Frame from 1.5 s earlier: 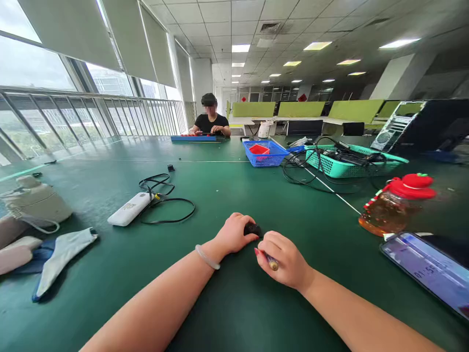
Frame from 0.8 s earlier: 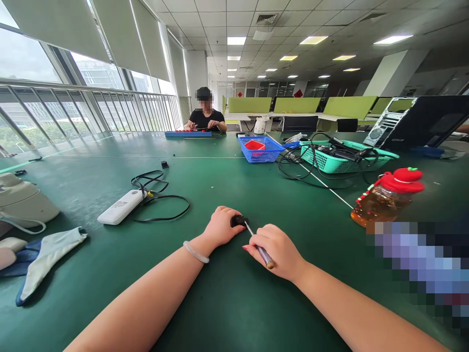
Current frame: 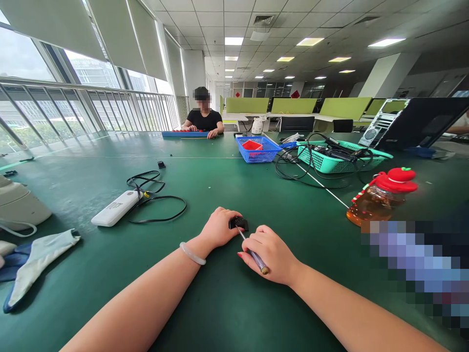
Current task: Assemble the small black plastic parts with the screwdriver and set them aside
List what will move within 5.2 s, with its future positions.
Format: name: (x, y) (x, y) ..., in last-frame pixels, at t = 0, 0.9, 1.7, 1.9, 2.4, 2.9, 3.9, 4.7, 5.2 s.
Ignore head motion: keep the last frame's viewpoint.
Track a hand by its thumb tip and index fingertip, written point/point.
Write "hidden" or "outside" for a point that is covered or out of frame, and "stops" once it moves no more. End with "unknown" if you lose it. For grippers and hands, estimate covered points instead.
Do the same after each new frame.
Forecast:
silver screwdriver with gold cap: (254, 254) (255, 254) (254, 253) (254, 252) (260, 247) (260, 237) (268, 220) stops
right hand: (243, 250)/(248, 255) (245, 248)/(250, 256) (245, 246)/(249, 254) (244, 246)/(250, 253) (250, 238)/(252, 249) (251, 233)/(252, 239) (262, 216)/(256, 219) (259, 220)/(253, 227) (264, 217)/(257, 224)

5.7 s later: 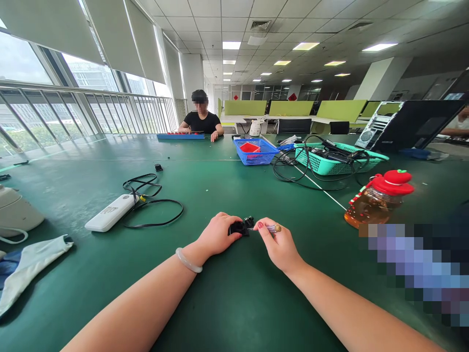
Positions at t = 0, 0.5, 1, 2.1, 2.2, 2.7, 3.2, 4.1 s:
silver screwdriver with gold cap: (267, 229) (257, 239) (270, 234) (281, 216) (279, 217) (271, 222) (268, 224) (272, 224)
small black plastic part assembly: (240, 227) (241, 229) (242, 231) (243, 229) (244, 226) (243, 224) (242, 225) (239, 237)
left hand: (241, 235)/(244, 223) (244, 240)/(246, 224) (244, 241)/(246, 225) (235, 220)/(237, 221) (244, 229)/(246, 218) (244, 234)/(246, 217) (246, 236)/(248, 216) (249, 247)/(253, 233)
right hand: (260, 223)/(256, 234) (251, 236)/(247, 245) (266, 228)/(259, 235) (281, 207)/(273, 215) (278, 209)/(271, 216) (270, 212)/(264, 226) (264, 215)/(259, 228) (273, 212)/(266, 226)

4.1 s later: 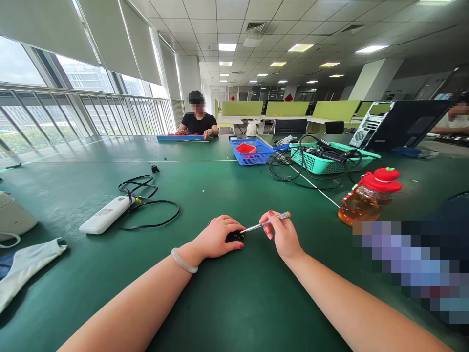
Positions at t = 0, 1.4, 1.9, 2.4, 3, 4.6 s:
silver screwdriver with gold cap: (267, 223) (263, 234) (265, 231) stops
small black plastic part assembly: (235, 237) (235, 235) (216, 256) (102, 259) (90, 269) (91, 272)
left hand: (245, 246)/(249, 232) (241, 240)/(246, 230) (223, 260)/(229, 251) (110, 259)/(115, 250) (74, 260)/(91, 248) (73, 259)/(82, 255)
right hand: (267, 211)/(261, 225) (259, 229)/(253, 235) (261, 224)/(255, 236) stops

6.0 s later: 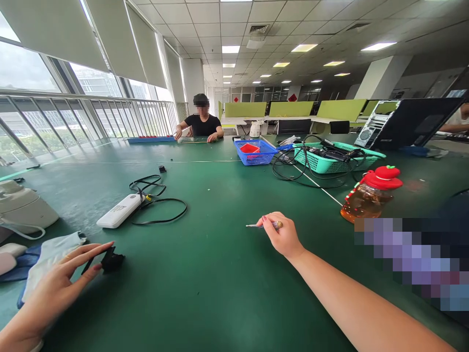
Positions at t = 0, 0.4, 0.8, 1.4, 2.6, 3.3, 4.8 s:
silver screwdriver with gold cap: (267, 225) (266, 225) (267, 225) (271, 231) (258, 243) (255, 251) (261, 243)
small black plastic part assembly: (110, 261) (110, 261) (116, 260) (242, 228) (242, 225) stops
left hand: (97, 259)/(111, 243) (113, 261)/(123, 246) (113, 261)/(122, 247) (246, 233)/(245, 226) (243, 228)/(245, 218) stops
right hand: (264, 217)/(259, 229) (264, 217)/(259, 230) (264, 218)/(259, 230) (267, 226)/(261, 234) (250, 237)/(250, 244) (244, 241)/(251, 248) (250, 235)/(253, 243)

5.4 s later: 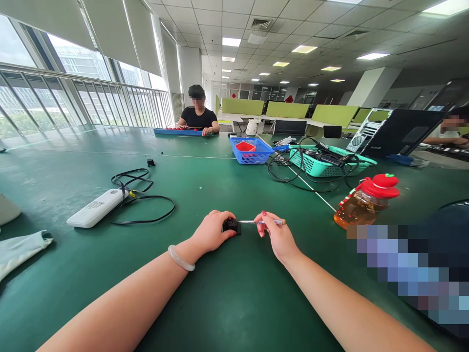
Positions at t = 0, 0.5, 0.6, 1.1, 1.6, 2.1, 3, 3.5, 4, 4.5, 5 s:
silver screwdriver with gold cap: (264, 222) (262, 234) (257, 240) (253, 240) (260, 231) (262, 228) (262, 234) (266, 235) (268, 221) (263, 220) (263, 220)
left hand: (234, 232)/(236, 222) (234, 232)/(236, 221) (234, 232)/(236, 221) (233, 231)/(235, 218) (234, 232)/(236, 215) (235, 234)/(237, 219) (235, 235)/(238, 218) (238, 239)/(241, 221) (226, 217)/(233, 209) (228, 224)/(236, 218) (231, 225)/(233, 218)
right hand: (261, 211)/(255, 224) (258, 225)/(252, 239) (251, 233)/(247, 245) (245, 237)/(242, 242) (254, 225)/(250, 232) (255, 219)/(251, 230) (255, 224)/(253, 240) (257, 225)/(252, 240) (261, 216)/(255, 222) (257, 214)/(252, 219) (258, 214)/(252, 219)

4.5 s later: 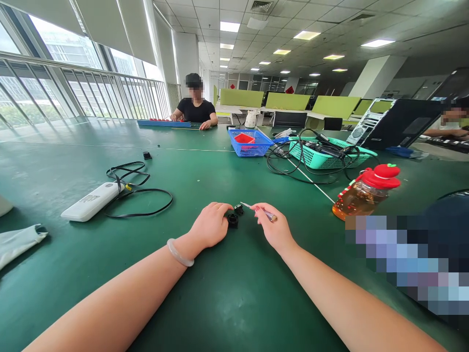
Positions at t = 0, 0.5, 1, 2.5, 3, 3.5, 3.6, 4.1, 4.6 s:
small black plastic part assembly: (234, 217) (233, 213) (234, 221) (92, 240) (81, 256) (81, 260) (81, 259) (88, 257) (93, 253)
left hand: (227, 217)/(235, 210) (230, 217)/(232, 211) (240, 229)/(238, 212) (96, 244)/(106, 230) (72, 248)/(86, 235) (78, 257)/(92, 245) (77, 257)/(93, 243) (93, 258)/(99, 242) (71, 257)/(83, 247)
right hand: (256, 207)/(251, 211) (256, 206)/(251, 212) (268, 203)/(258, 212) (255, 206)/(252, 215) stops

